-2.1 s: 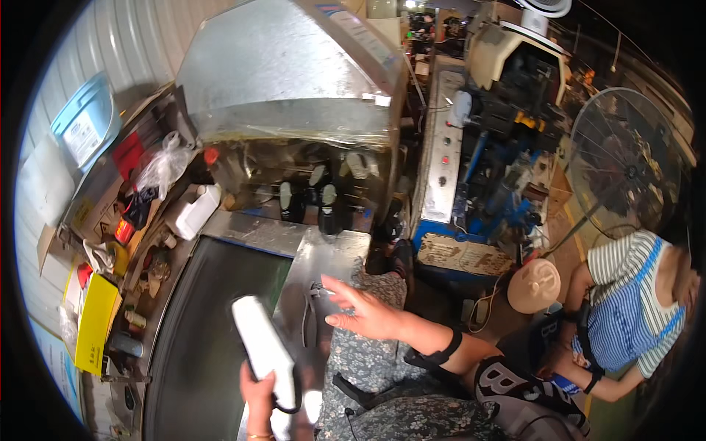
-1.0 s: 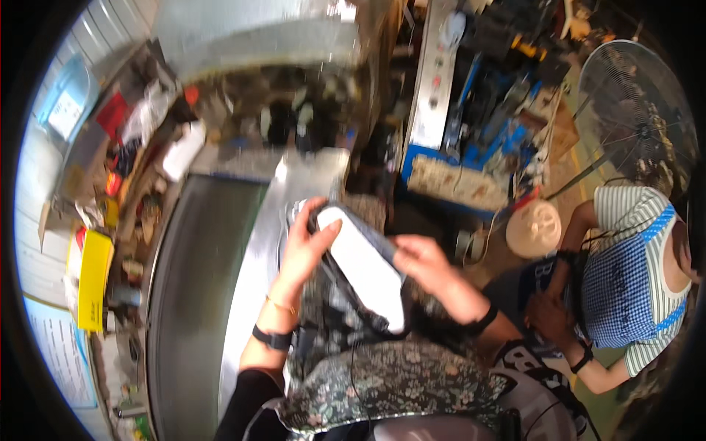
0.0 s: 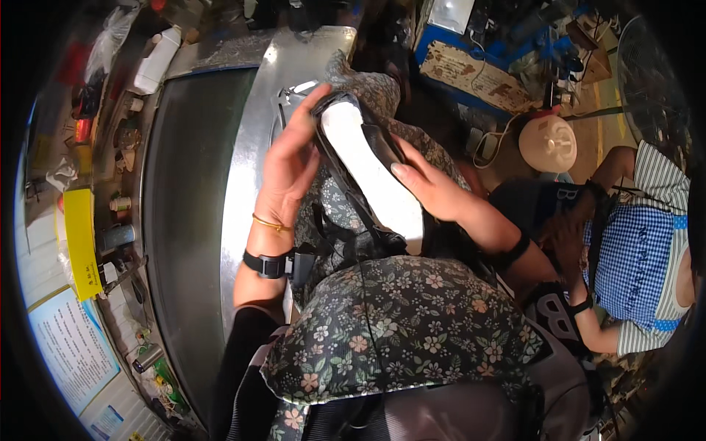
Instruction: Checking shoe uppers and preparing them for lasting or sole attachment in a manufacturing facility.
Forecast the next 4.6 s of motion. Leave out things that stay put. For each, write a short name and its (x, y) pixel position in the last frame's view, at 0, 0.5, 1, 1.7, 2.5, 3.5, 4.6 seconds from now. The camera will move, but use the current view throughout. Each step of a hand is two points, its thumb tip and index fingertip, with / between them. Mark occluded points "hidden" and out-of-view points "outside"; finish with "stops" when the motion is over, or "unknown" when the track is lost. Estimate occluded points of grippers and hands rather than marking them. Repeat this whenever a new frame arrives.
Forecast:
black leather shoe upper on a last with white insole: (370, 174) (331, 190) (356, 191) (351, 166) (201, 166) outside outside
left hand: (311, 113)/(331, 89) (318, 179)/(291, 151) (286, 123)/(319, 100) (357, 133)/(346, 98) (161, 130)/(169, 122) outside (363, 128)/(365, 124)
right hand: (394, 166)/(385, 140) (344, 197)/(362, 142) (380, 199)/(388, 145) (373, 108)/(345, 100) (318, 140)/(312, 134) (327, 140)/(310, 134) (342, 171)/(331, 161)

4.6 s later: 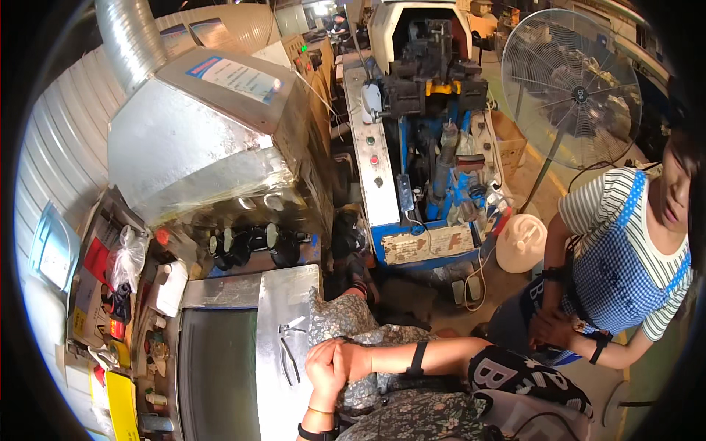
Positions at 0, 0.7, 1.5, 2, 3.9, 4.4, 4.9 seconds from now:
left hand: (338, 348)/(340, 344) (335, 346)/(338, 344) (354, 353)/(348, 345) stops

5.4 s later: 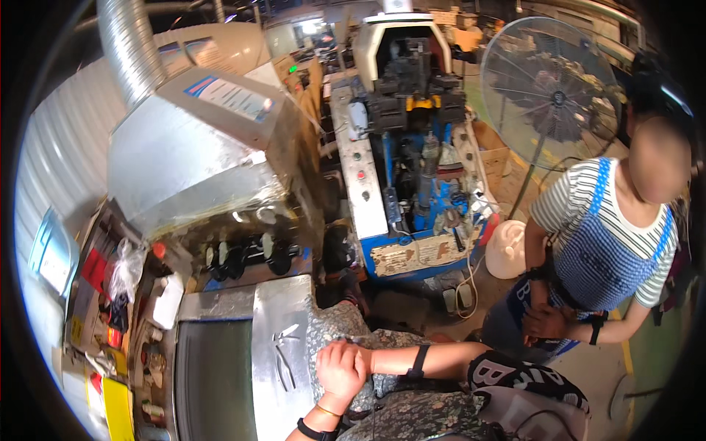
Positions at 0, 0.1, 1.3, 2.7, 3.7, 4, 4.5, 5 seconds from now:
black leather shoe upper on a last with white insole: hidden hidden hidden hidden outside outside outside (316, 367)
left hand: (358, 354)/(353, 348) (361, 355)/(357, 348) (350, 356)/(345, 351) (350, 353)/(347, 349) outside outside outside (293, 413)/(319, 398)
right hand: (349, 372)/(340, 366) (359, 369)/(350, 363) (358, 378)/(349, 372) (337, 359)/(333, 348) (329, 368)/(323, 371) (323, 373)/(317, 377) (324, 372)/(318, 376) (336, 325)/(309, 309)

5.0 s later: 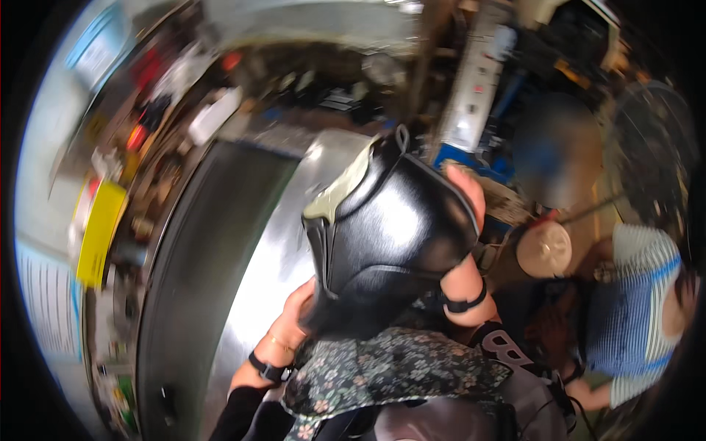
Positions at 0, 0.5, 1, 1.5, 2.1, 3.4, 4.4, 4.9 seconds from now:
black leather shoe upper on a last with white insole: (384, 237) (410, 277) (397, 244) (383, 253) (356, 260) (395, 239) (348, 262) (332, 262)
left hand: (307, 279)/(340, 274) (361, 199)/(378, 202) (371, 209)/(370, 180) (369, 218)/(362, 197) (342, 229)/(331, 227) (372, 212)/(371, 192) (339, 203)/(345, 193) (313, 219)/(325, 227)
right hand: (441, 201)/(410, 169) (379, 271)/(384, 225) (415, 246)/(414, 253) (381, 240)/(391, 220) (363, 259)/(378, 227) (377, 205)/(365, 194) (370, 305)/(374, 238) (350, 321)/(353, 265)

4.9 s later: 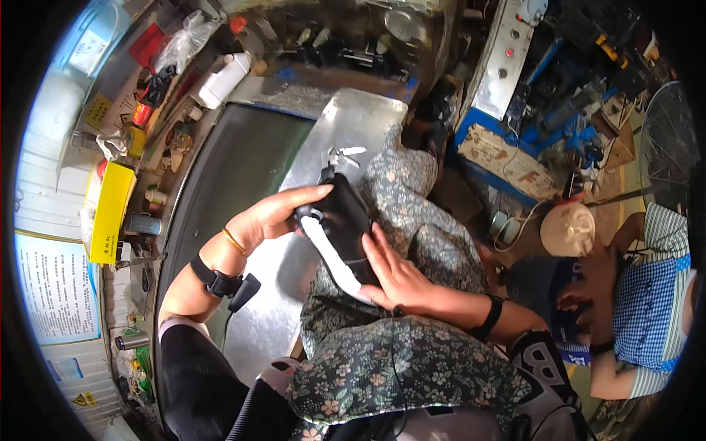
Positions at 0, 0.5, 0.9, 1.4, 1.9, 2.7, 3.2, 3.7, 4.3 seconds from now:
black leather shoe upper on a last with white insole: (340, 237) (270, 190) (337, 65) (330, 58) stops
left hand: (323, 186)/(339, 194) (215, 175)/(228, 173) (328, 80)/(313, 66) (296, 166)/(293, 157) (211, 295)/(217, 293) (288, 253)/(277, 237) (284, 256)/(274, 239) (280, 255)/(271, 240) (273, 256)/(263, 240)
right hand: (361, 296)/(367, 237) (397, 232)/(388, 224) (395, 231)/(387, 228) (398, 227)/(389, 225) (399, 228)/(392, 225) (393, 225)/(384, 219) (392, 228)/(383, 222) (403, 230)/(394, 227) (427, 235)/(418, 232)

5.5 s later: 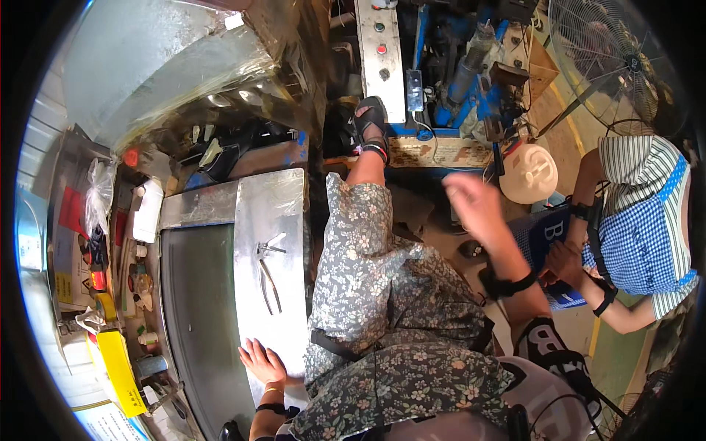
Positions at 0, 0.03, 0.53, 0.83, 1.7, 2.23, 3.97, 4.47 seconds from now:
black leather shoe upper on a last: (229, 431) (229, 431) (229, 431) (229, 431) (229, 431) (229, 431) (246, 424) (241, 403)
right hand: (449, 201)/(449, 192) (468, 179)/(470, 169) (481, 144)/(510, 132) (487, 149)/(491, 155) (491, 148)/(495, 156) (492, 148)/(496, 155) (529, 133)/(533, 131) (524, 147)/(533, 143)

